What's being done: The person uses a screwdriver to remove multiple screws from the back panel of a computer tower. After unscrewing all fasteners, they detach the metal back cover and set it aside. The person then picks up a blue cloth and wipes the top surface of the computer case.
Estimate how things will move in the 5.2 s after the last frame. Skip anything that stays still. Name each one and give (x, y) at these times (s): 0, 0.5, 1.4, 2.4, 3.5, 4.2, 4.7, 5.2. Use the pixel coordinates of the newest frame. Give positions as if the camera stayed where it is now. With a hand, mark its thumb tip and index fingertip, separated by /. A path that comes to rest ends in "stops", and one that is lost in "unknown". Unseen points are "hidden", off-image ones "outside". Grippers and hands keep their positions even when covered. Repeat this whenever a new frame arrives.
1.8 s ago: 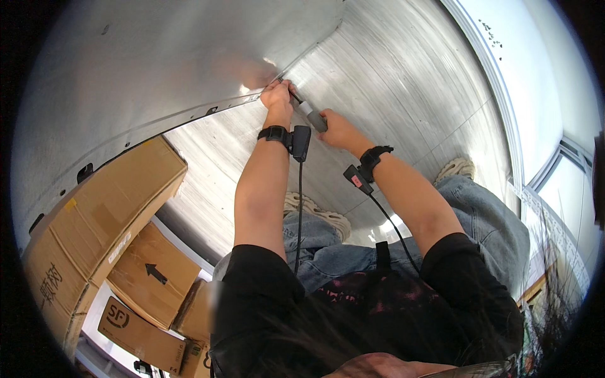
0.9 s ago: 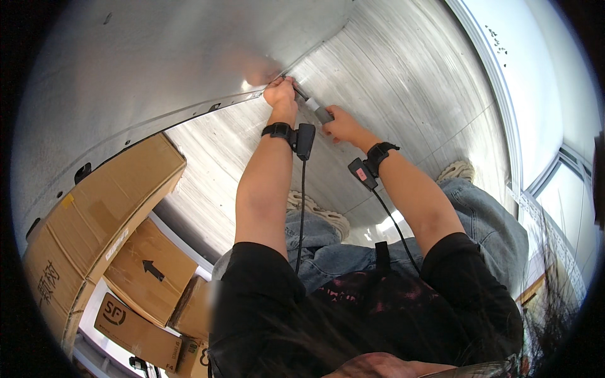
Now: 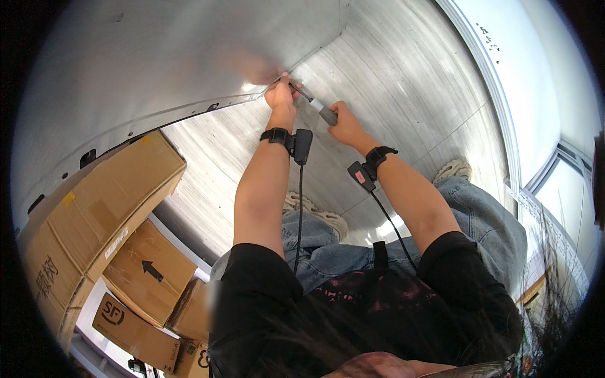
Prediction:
grey-handled screwdriver: (318, 106) (315, 103) (382, 52) hidden hidden hidden hidden hidden
metal back panel with round vent: (170, 57) (170, 57) (170, 57) (142, 30) outside hidden hidden hidden
left hand: (287, 75)/(289, 78) (279, 77)/(285, 79) (293, 23)/(303, 29) (290, 9)/(300, 16) (344, 54)/(352, 62) (384, 69)/(389, 69) (373, 24)/(386, 21) outside
right hand: (330, 126)/(333, 110) (334, 121)/(334, 105) (368, 68)/(378, 71) unknown

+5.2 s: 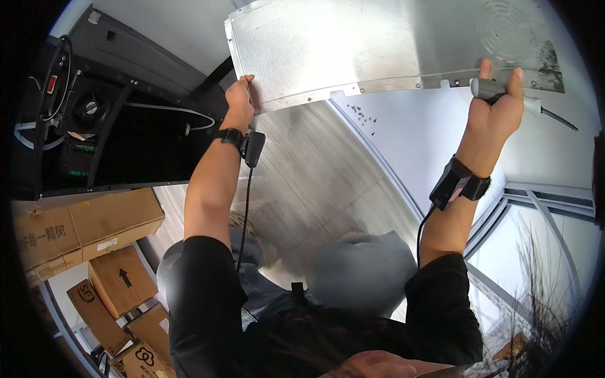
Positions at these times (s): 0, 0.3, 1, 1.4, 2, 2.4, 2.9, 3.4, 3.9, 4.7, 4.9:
grey-handled screwdriver: (525, 102) (517, 103) (479, 109) (482, 111) (482, 116) (481, 119) (477, 117) (462, 123) (451, 133) (442, 160) (439, 163)
metal back panel with round vent: (383, 45) (390, 48) (394, 75) (400, 77) (398, 58) (397, 63) (399, 51) stops
left hand: (243, 77)/(252, 75) (251, 59)/(259, 60) (296, 44)/(296, 48) (298, 33)/(300, 38) (310, 59)/(311, 65) (327, 57)/(331, 65) (335, 39)/(341, 45) (332, 37)/(338, 40) (367, 67)/(371, 69) (391, 104)/(392, 101) (391, 104)/(393, 101)
right hand: (519, 72)/(512, 67) (506, 77)/(506, 79) (461, 101)/(479, 103) (466, 101)/(479, 104) (462, 97)/(475, 103) (460, 99)/(473, 105) (458, 96)/(470, 100) (449, 103)/(461, 109) (441, 115)/(449, 118) (435, 156)/(439, 159) (432, 164)/(440, 168)

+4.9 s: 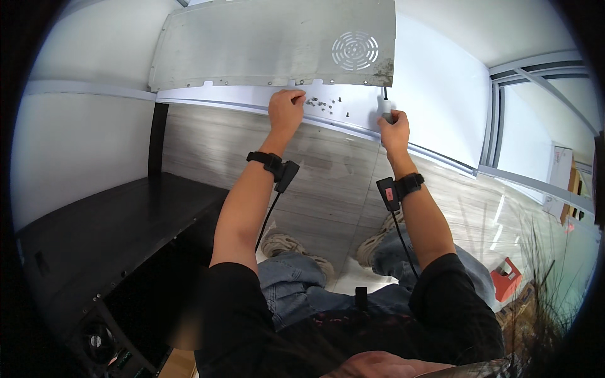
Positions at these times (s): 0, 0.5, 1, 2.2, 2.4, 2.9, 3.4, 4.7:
left hand: (302, 96)/(302, 92) (280, 93)/(280, 90) (269, 62)/(271, 54) unknown
right hand: (379, 118)/(390, 113) (379, 110)/(390, 104) (419, 86)/(426, 80) unknown

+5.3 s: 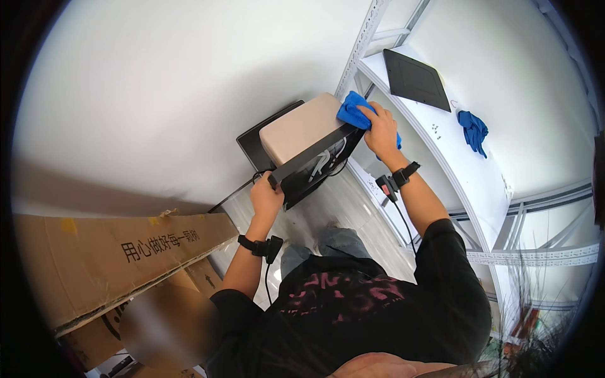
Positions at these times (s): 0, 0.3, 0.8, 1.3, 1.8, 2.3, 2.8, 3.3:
folded bright blue cloth: (365, 116) (330, 134) (345, 129) (361, 115) (332, 132) (353, 120) (299, 146) (311, 114)
left hand: (277, 183)/(274, 176) (274, 181)/(272, 176) (272, 178)/(270, 177) (273, 178)/(265, 167) (288, 168)/(265, 148) (292, 172)/(267, 148) (290, 167)/(272, 142) (294, 169)/(272, 146)
right hand: (374, 128)/(360, 108) (335, 148)/(322, 129) (352, 142)/(337, 124) (367, 127)/(358, 107) (337, 145)/(324, 127) (355, 130)/(345, 114) (301, 152)/(289, 135) (309, 125)/(301, 110)

